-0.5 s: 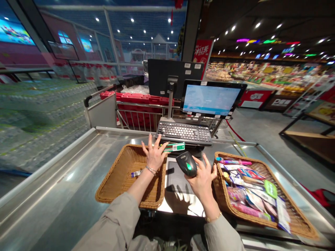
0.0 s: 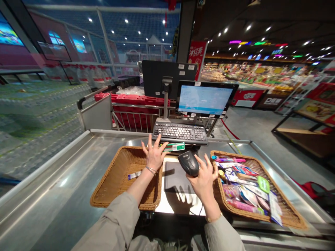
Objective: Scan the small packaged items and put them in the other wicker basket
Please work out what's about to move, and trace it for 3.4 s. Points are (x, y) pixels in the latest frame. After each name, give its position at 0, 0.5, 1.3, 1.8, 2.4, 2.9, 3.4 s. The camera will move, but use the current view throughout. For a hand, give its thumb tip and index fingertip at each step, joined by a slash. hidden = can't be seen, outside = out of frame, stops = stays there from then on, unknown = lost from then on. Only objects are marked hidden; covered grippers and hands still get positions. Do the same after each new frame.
green packaged toothbrush: (174, 147) (192, 149) (229, 162) (250, 168) (235, 163) stops
black handheld barcode scanner: (189, 162) (212, 164) (268, 183) (297, 201) (290, 196) (249, 172) (216, 160)
left hand: (168, 151)/(168, 143) (185, 152)/(186, 144) (218, 164)/(221, 156) (238, 169)/(238, 160) (223, 161)/(221, 151) (180, 153)/(180, 147) (144, 158)/(146, 154)
right hand: (190, 171)/(190, 168) (210, 171)/(211, 166) (259, 185)/(269, 185) (284, 200)/(297, 202) (277, 195)/(289, 198) (240, 175)/(244, 177) (210, 165)/(216, 164)

